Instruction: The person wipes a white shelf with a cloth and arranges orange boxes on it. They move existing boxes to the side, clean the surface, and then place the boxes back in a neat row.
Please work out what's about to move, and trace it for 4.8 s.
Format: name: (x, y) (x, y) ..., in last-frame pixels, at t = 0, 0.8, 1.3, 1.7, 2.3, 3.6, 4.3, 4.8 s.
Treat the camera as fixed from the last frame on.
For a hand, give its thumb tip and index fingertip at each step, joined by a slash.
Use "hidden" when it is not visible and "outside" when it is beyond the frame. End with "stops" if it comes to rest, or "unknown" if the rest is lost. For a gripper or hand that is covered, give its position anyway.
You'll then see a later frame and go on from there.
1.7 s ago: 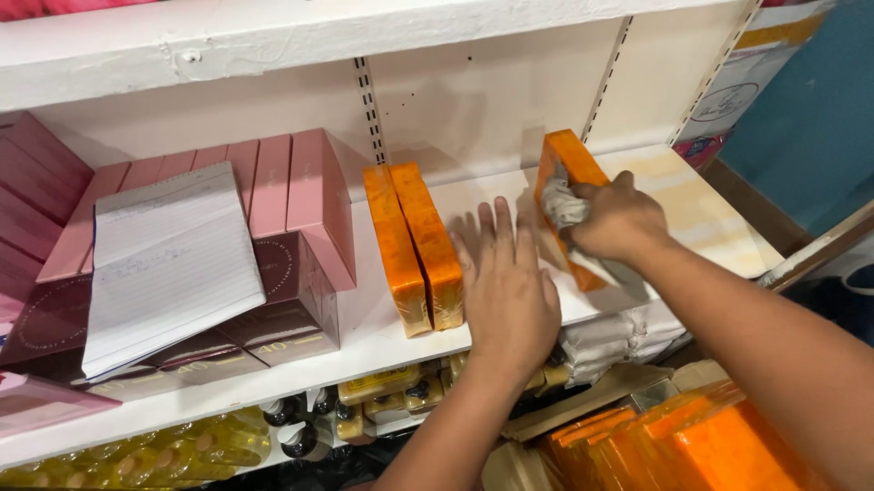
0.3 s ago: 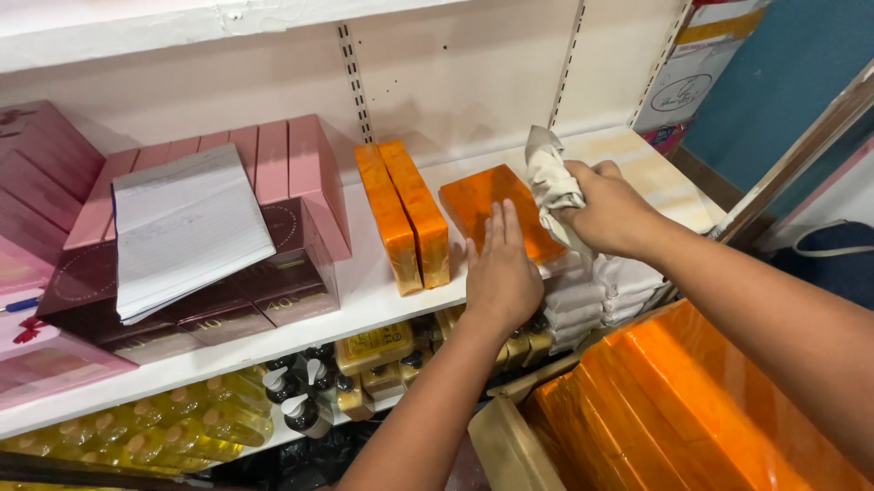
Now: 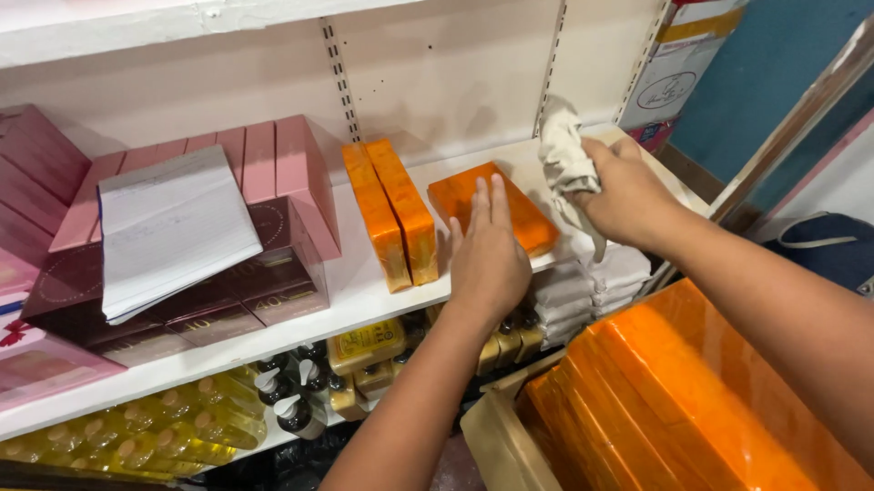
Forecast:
off-white cleaning cloth: (567, 164) (705, 196) (672, 180) (632, 171) (639, 151) (611, 131) (624, 159) (678, 160)
left hand: (508, 249)/(489, 175) (632, 266)/(617, 212) (633, 216)/(597, 169) (623, 208)/(599, 167) (573, 202)/(565, 170) (556, 186)/(535, 175) (598, 172)/(573, 157) (597, 164)/(576, 164)
right hand: (571, 201)/(584, 143) (714, 229)/(713, 170) (672, 193)/(693, 138) (634, 192)/(642, 143) (617, 176)/(610, 157) (607, 157)/(591, 133) (601, 190)/(608, 168) (661, 191)/(669, 177)

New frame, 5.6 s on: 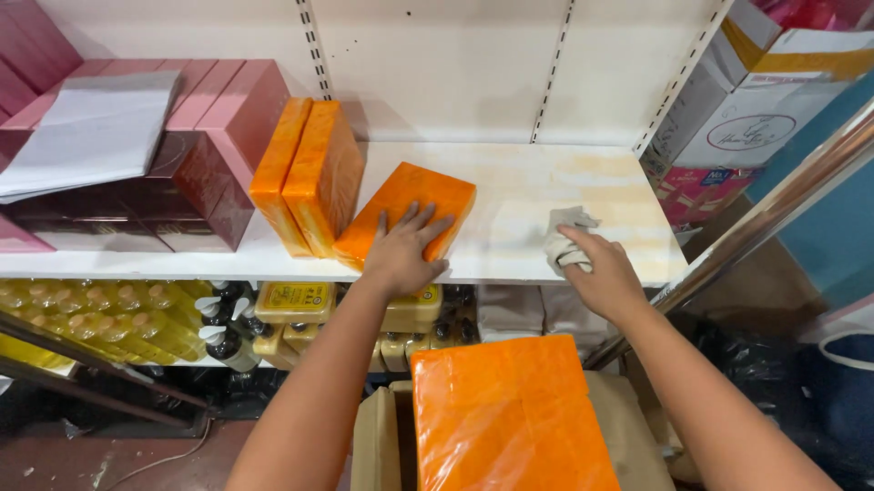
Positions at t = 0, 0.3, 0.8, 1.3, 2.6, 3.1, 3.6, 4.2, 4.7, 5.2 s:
orange plastic-wrapped box: (407, 218) (401, 224) (364, 229) (355, 242) (296, 218) (234, 220) (198, 247) (116, 244) (113, 240) (80, 246)
off-white cleaning cloth: (568, 237) (535, 243) (424, 226) (359, 243) (265, 158) (305, 217) (192, 241) (169, 240) (13, 149) (232, 231)
left hand: (445, 267)/(449, 215) (435, 272)/(433, 218) (379, 295)/(396, 239) (371, 299)/(381, 251) (302, 272)/(308, 221) (236, 206)/(248, 205) (161, 217)/(188, 221) (88, 213)/(123, 213) (89, 214)/(119, 202) (54, 216)/(97, 204)
right hand: (565, 272)/(557, 235) (548, 268)/(535, 218) (428, 249)/(416, 190) (367, 269)/(349, 217) (260, 194)/(263, 139) (292, 244)/(327, 214) (168, 300)/(157, 253) (150, 272)/(156, 238) (20, 172)/(20, 137) (228, 225)/(246, 215)

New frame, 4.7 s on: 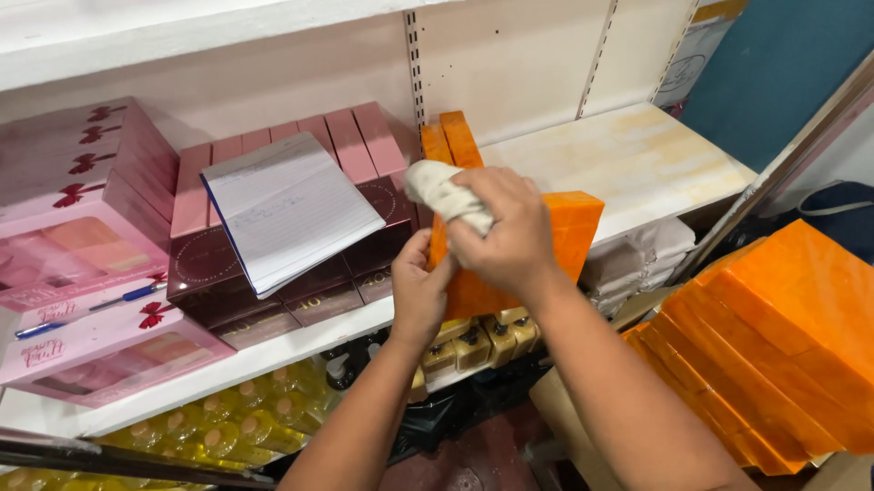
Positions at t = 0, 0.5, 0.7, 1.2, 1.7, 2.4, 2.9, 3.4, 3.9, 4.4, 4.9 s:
orange plastic-wrapped box: (513, 256) (521, 262) (537, 268) (551, 263) (511, 263) (508, 198) (583, 176) (493, 247) (514, 264) (508, 260) (497, 266)
off-white cleaning cloth: (448, 195) (613, 210) (614, 254) (544, 219) (600, 180) (488, 322) (601, 282) (539, 250) (485, 233) (484, 239) (586, 240)
left hand: (460, 248)/(459, 233) (478, 248)/(475, 233) (484, 257)/(483, 242) (483, 256)/(486, 247) (446, 256)/(451, 248) (413, 222)/(430, 209) (482, 216)/(445, 202) (450, 265)/(474, 227) (458, 308)/(477, 253) (455, 301)/(471, 251) (431, 305)/(461, 253)
right hand: (459, 214)/(458, 180) (614, 205)/(626, 191) (626, 232)/(637, 219) (511, 281)/(530, 233) (589, 195)/(613, 161) (515, 266)/(500, 273) (565, 250)/(610, 216) (552, 306)/(539, 252) (472, 299)/(463, 245) (471, 307)/(467, 257) (566, 207)/(563, 189)

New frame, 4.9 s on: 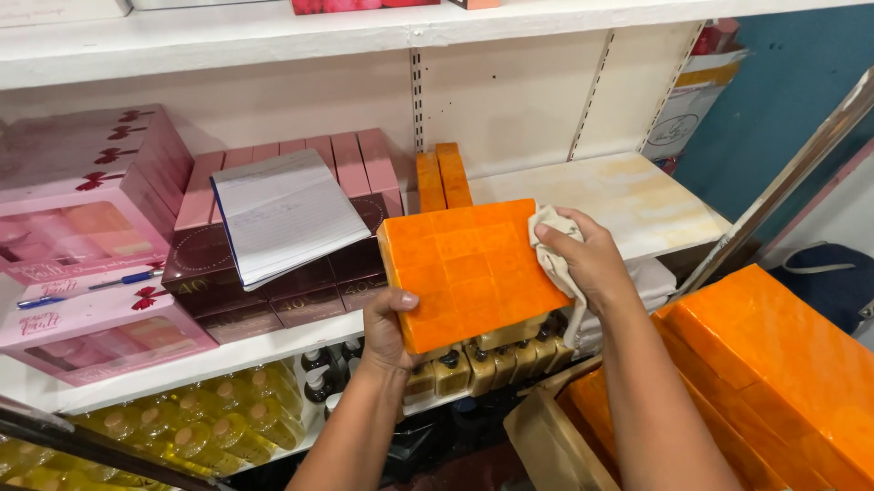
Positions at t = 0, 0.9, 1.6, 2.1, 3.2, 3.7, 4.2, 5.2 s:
orange plastic-wrapped box: (474, 274) (485, 309) (524, 315) (508, 326) (511, 273) (506, 282) (506, 279) (496, 259)
off-white cleaning cloth: (557, 259) (516, 309) (571, 360) (576, 381) (474, 254) (500, 244) (541, 237) (506, 253)
left hand: (408, 301)/(442, 259) (489, 287)/(489, 254) (507, 295)/(468, 269) (438, 286)/(458, 285) (453, 263)/(450, 250) (458, 271)/(450, 261) (448, 273)/(440, 263) (418, 269)/(440, 252)
right hand: (540, 227)/(541, 213) (504, 265)/(505, 239) (561, 288)/(563, 257) (590, 292)/(552, 256) (450, 328)/(465, 274) (472, 319)/(483, 270) (527, 288)/(537, 245) (533, 292)/(535, 264)

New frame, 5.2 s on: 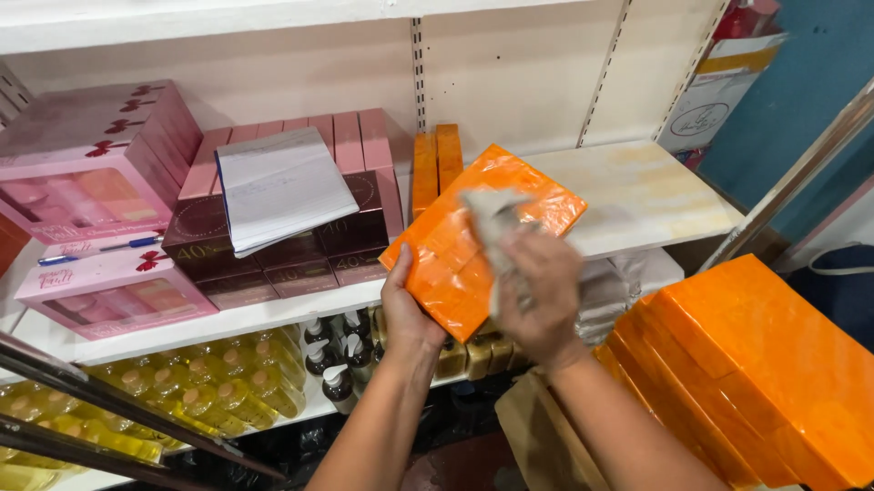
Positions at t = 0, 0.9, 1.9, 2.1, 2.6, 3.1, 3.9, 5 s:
orange plastic-wrapped box: (482, 240) (459, 203) (493, 256) (499, 265) (499, 294) (587, 328) outside outside
off-white cleaning cloth: (503, 239) (563, 219) (569, 237) stops
left hand: (403, 246)/(428, 232) (389, 208)/(412, 198) (469, 256)/(460, 252) (496, 280)/(476, 256) (462, 282)/(465, 285) (561, 334)/(547, 288) outside outside
right hand: (506, 270)/(506, 241) (546, 217)/(578, 186) (536, 251)/(546, 217) (517, 269)/(543, 220) (521, 293)/(551, 250) (638, 333)/(639, 282) outside outside

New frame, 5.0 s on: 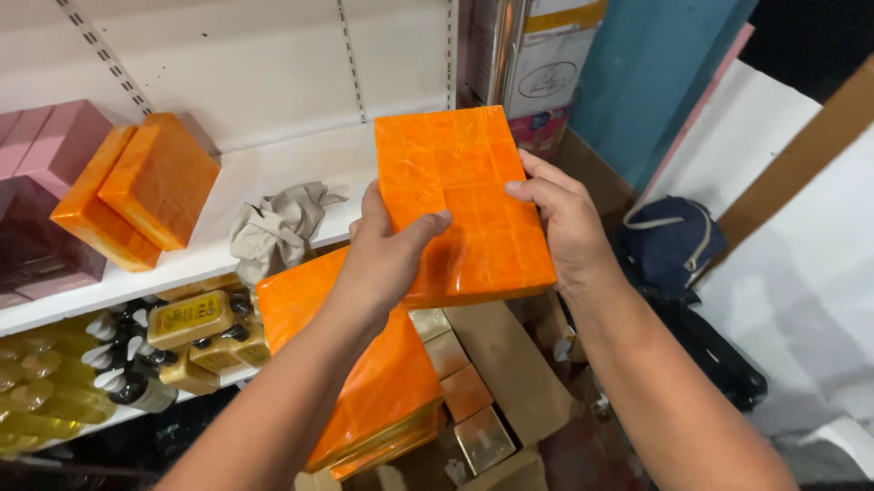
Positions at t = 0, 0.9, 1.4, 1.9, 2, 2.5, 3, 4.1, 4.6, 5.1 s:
orange plastic-wrapped box: (462, 205) (464, 126) (442, 153) (431, 162) (430, 162) (433, 152) (439, 142) (445, 127) stops
left hand: (440, 214)/(405, 175) (434, 109)/(420, 106) (412, 144)/(406, 137) (402, 162)/(396, 158) (403, 161)/(394, 159) (406, 158)/(392, 155) (429, 162)/(418, 155) (437, 152)/(424, 143) (443, 150)/(432, 133) (450, 155)/(434, 135)
right hand: (517, 186)/(492, 149) (493, 123)/(476, 95) (455, 160)/(459, 125) (432, 162)/(443, 133) (428, 156)/(439, 133) (438, 190)/(437, 161) (446, 180)/(439, 158) (449, 162)/(448, 149) (451, 163)/(450, 148) (451, 164)/(465, 138)

